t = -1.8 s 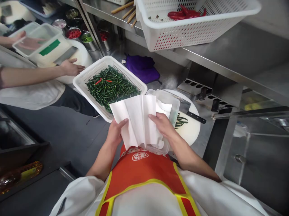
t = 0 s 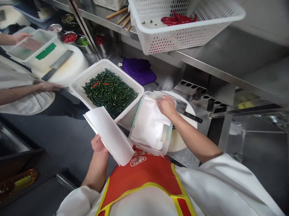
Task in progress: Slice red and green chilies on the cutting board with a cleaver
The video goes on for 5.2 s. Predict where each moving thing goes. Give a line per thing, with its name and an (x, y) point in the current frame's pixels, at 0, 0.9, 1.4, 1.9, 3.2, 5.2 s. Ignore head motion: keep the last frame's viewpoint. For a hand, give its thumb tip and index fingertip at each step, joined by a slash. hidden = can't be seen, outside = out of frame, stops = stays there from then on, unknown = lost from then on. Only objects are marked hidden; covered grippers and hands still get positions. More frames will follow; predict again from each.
stack of white paper towels: hidden (112, 134) (114, 135) (117, 137) (113, 138) (124, 146)
white paper towel sheet: (156, 113) (154, 112) (155, 112) (159, 111) (163, 115) (163, 115)
white paper towel sheet: hidden hidden hidden hidden (195, 89) (147, 126)
right hand: (157, 102)/(158, 104) (155, 109)/(155, 105) (149, 115)/(149, 102) (142, 115)/(143, 102) (189, 106)/(191, 107) (152, 142)/(149, 139)

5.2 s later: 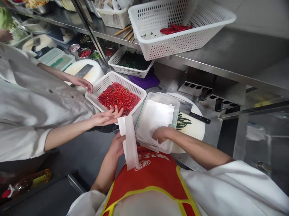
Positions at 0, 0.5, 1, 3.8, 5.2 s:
stack of white paper towels: (129, 142) (128, 134) (84, 72) hidden hidden
white paper towel sheet: (161, 110) (161, 110) (161, 110) (161, 110) (169, 75)
white paper towel sheet: (151, 126) (153, 124) (154, 127) (157, 126) (157, 83)
clear plastic container: (157, 122) (157, 122) (158, 124) (159, 126) (162, 81)
left hand: (131, 136)/(131, 132) (130, 132)/(130, 129) (130, 128)/(129, 127) (138, 133)/(137, 130) (140, 111)/(137, 110)
right hand: (157, 142)/(154, 139) (145, 135)/(143, 129) (153, 127)/(152, 125) (161, 151)/(162, 148) (173, 86)/(172, 85)

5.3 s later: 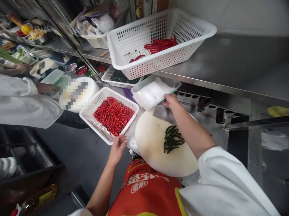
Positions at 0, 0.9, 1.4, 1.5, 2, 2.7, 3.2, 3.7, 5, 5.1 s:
white paper towel sheet: (159, 87) (160, 94) stops
black-handled cleaver: (163, 113) (163, 113) (174, 117) (179, 119) (200, 148) (188, 144) (187, 142) (185, 139) (182, 135) (180, 132)
bunch of green chilies: (173, 139) (173, 139) (176, 140) (176, 140) (179, 140) (173, 142) (172, 138) (172, 138) (175, 135) (176, 135)
left hand: (127, 140)/(126, 136) (132, 148)/(131, 146) (166, 140)/(168, 138) (169, 134)/(170, 132) (183, 139)/(185, 135) (176, 140)/(176, 136) (175, 141)/(174, 137) (175, 140)/(175, 139) (174, 138)/(175, 137) (174, 138)/(175, 137)
right hand: (163, 97)/(163, 96) (169, 106)/(171, 107) (191, 136)/(185, 124) (196, 141)/(190, 130) (206, 182)/(203, 170) (204, 171)/(195, 161) (202, 170)/(194, 162) (202, 166)/(195, 160) (201, 162)/(199, 164) (195, 155)/(192, 154)

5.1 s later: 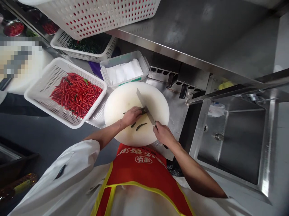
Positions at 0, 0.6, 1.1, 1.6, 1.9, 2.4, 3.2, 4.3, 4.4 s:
black-handled cleaver: (147, 109) (151, 115) (147, 108) (144, 105) (147, 108) (153, 118) (151, 118) (143, 105) (143, 106)
right hand: (156, 127)/(154, 126) (159, 134)/(157, 134) (155, 130)/(154, 130) (152, 124)/(152, 126) (157, 129)/(157, 131) (166, 138)/(168, 142) (162, 138)/(163, 142) (156, 130)/(153, 119) (157, 130)/(154, 119)

